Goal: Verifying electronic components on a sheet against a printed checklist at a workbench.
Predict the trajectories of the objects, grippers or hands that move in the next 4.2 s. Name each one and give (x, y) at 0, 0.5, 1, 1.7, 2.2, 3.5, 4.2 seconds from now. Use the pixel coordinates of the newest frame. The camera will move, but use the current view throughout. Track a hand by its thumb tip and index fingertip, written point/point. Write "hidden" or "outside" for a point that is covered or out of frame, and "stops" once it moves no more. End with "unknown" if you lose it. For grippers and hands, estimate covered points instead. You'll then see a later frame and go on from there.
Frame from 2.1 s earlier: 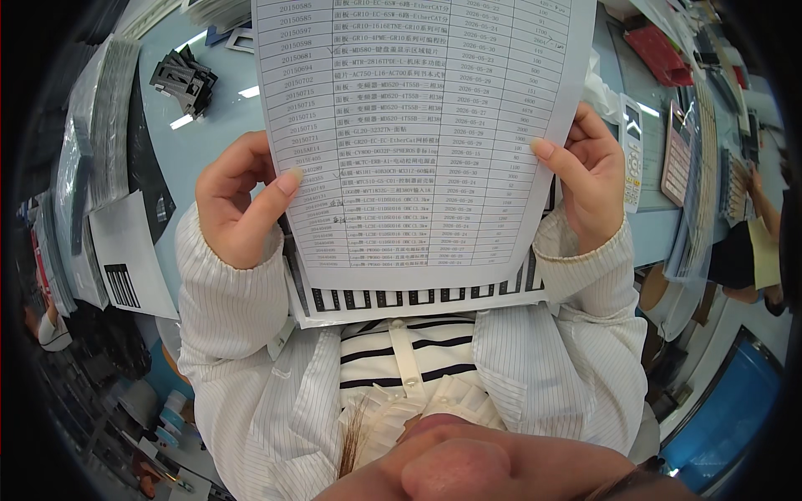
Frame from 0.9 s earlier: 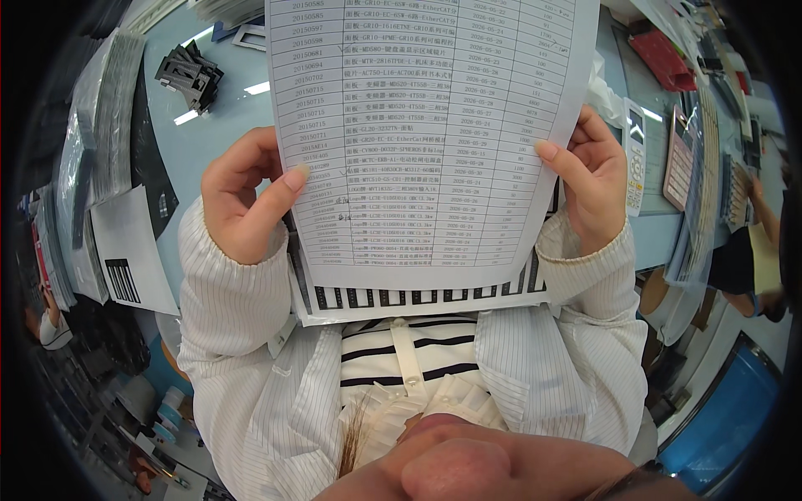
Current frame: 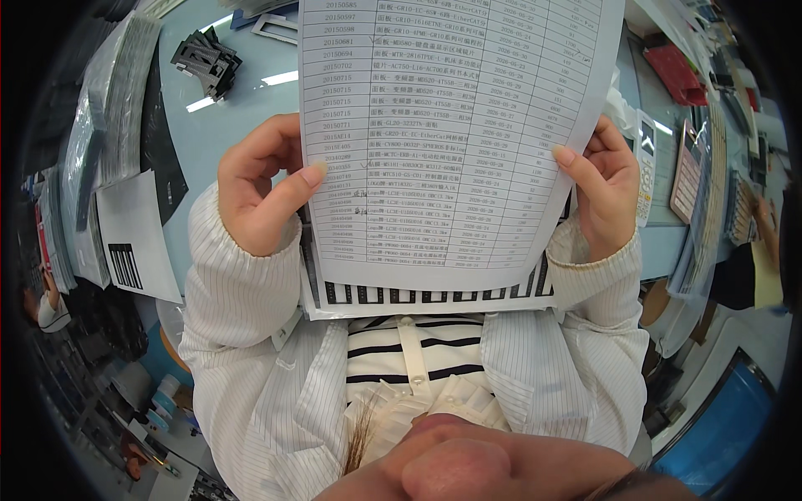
right hand: (566, 154)/(572, 114) (566, 156)/(571, 115) (561, 161)/(572, 109) (558, 159)/(573, 102) (557, 159)/(573, 103) (557, 165)/(569, 106) (556, 169)/(568, 109)

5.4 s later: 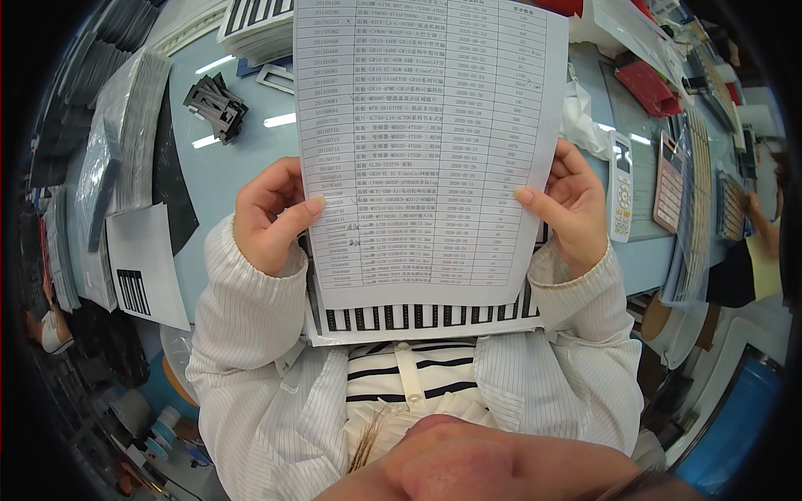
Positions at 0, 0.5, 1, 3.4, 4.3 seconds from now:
printed paper checklist: (430, 143) (430, 143) (430, 143) (428, 145) (408, 176)
left hand: (315, 204)/(325, 175) (314, 204)/(324, 175) (315, 205)/(324, 176) (312, 203)/(321, 175) (295, 174)/(308, 161)

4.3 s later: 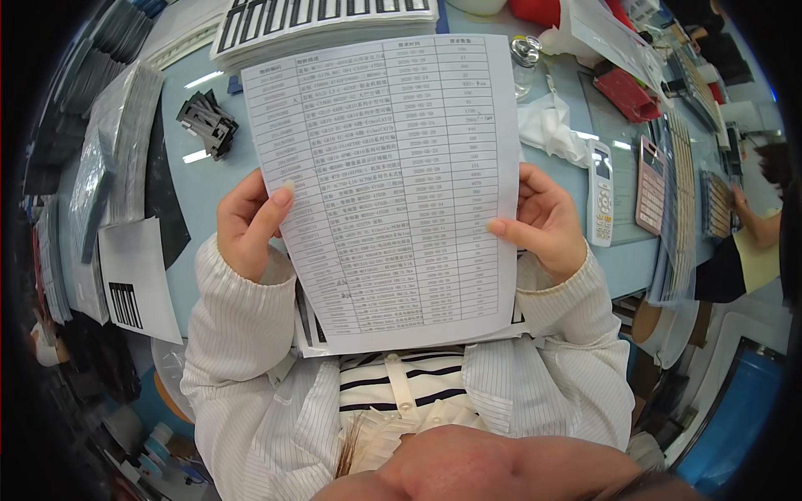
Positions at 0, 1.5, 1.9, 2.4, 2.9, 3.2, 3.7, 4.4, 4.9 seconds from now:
printed paper checklist: (392, 190) (384, 212) stops
left hand: (285, 189)/(297, 177) (271, 186)/(288, 171) stops
right hand: (496, 227)/(494, 171) (487, 245)/(479, 181) stops

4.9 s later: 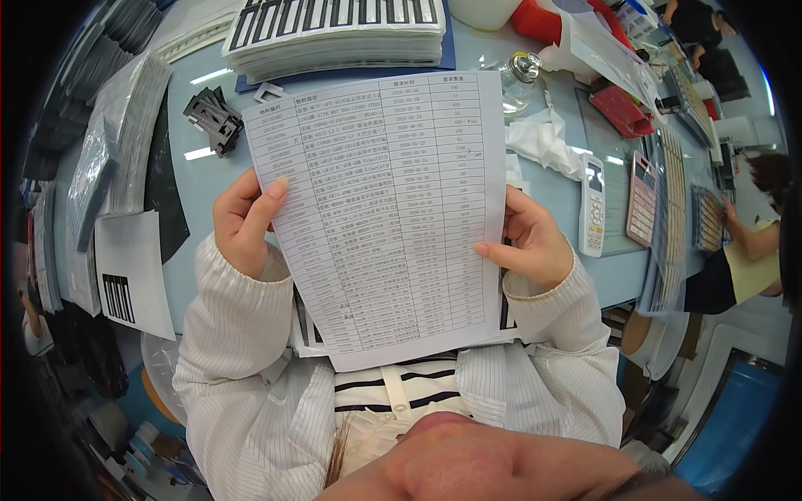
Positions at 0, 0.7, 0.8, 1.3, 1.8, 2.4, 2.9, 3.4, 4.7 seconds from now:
printed paper checklist: (388, 219) (388, 218) (387, 219) (383, 216) (427, 153) (429, 140) (429, 137) stops
left hand: (276, 184)/(291, 174) (276, 183)/(292, 172) (278, 183)/(295, 172) (277, 180)/(292, 171) (300, 190)/(317, 177) (312, 205)/(323, 199) (311, 210)/(313, 220) (313, 211)/(313, 220) (315, 210)/(317, 213)
right hand: (482, 250)/(476, 190) (481, 250)/(476, 191) (481, 250)/(476, 191) (481, 246)/(475, 192) (516, 193)/(515, 169) (520, 186)/(521, 163) stops

